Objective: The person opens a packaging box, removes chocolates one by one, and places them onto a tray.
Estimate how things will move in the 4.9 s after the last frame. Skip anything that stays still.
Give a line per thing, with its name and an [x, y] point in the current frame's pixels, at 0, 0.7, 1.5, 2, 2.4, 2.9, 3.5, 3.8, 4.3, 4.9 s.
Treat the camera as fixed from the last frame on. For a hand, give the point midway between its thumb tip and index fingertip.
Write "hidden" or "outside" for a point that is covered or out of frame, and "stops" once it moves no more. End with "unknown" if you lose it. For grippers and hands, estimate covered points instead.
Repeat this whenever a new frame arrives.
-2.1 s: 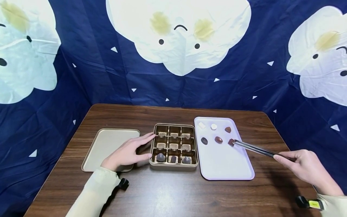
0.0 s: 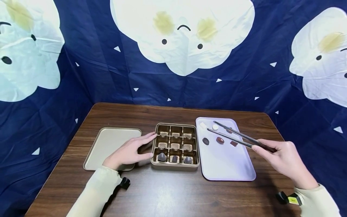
black metal tongs: [242, 139] [202, 148] [186, 152] [184, 152] [182, 152] [180, 153] [178, 154] [179, 153] [182, 153] [187, 156]
right hand: [250, 147] [212, 154] [199, 156] [199, 155] [193, 156] [188, 158] [184, 158] [184, 159] [191, 159] [198, 162]

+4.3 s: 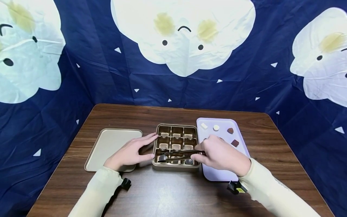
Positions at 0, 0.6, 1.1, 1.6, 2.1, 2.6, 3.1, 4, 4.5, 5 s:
black metal tongs: [183, 154] [188, 157] [194, 154] [225, 143] [239, 157] [239, 165] [240, 164] [231, 155] [214, 156] [204, 156]
dark heart-shaped chocolate: [163, 158] [163, 157] [167, 151] [194, 134] [211, 147] [210, 156] stops
right hand: [193, 160] [199, 163] [206, 162] [234, 151] [248, 165] [245, 171] [248, 170] [240, 162] [223, 163] [216, 163]

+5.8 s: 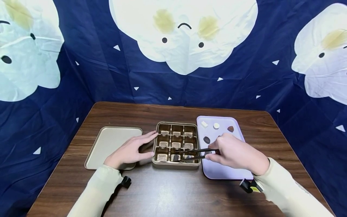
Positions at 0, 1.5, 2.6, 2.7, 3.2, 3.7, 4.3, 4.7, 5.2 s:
black metal tongs: [197, 154] [200, 157] [194, 154] [193, 154] [194, 154] [198, 153] [217, 145] [243, 148] [251, 157]
dark ridged square chocolate: [176, 157] [176, 157] [177, 158] [176, 158] [176, 158] [177, 155] [189, 143] [214, 144] [225, 153]
right hand: [208, 159] [208, 163] [203, 160] [202, 160] [205, 159] [207, 159] [227, 152] [250, 154] [261, 166]

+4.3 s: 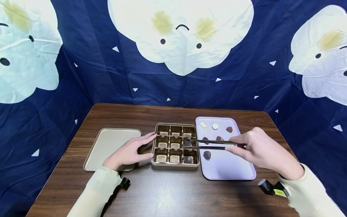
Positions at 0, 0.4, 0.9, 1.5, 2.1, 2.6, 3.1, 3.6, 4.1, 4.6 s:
black metal tongs: [215, 145] [241, 148] [249, 157] [251, 155] [244, 147] [226, 152] [216, 157] [213, 157] [209, 156] [207, 157]
dark ridged square chocolate: [188, 143] [213, 144] [223, 153] stops
right hand: [225, 151] [249, 154] [260, 165] [259, 163] [254, 152] [236, 157] [228, 163] [222, 162] [219, 160] [215, 162]

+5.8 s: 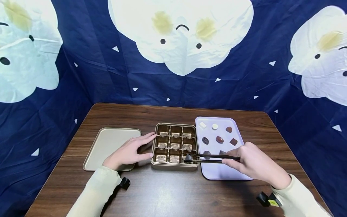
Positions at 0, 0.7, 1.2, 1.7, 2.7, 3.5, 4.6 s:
black metal tongs: [213, 159] [224, 153] [256, 154] [266, 163] [268, 162] [272, 143] [263, 146]
dark pyramid-topped chocolate: [188, 158] [194, 149] [223, 144] [236, 155] stops
right hand: [221, 164] [233, 161] [266, 161] [275, 171] [277, 169] [277, 153] [271, 160]

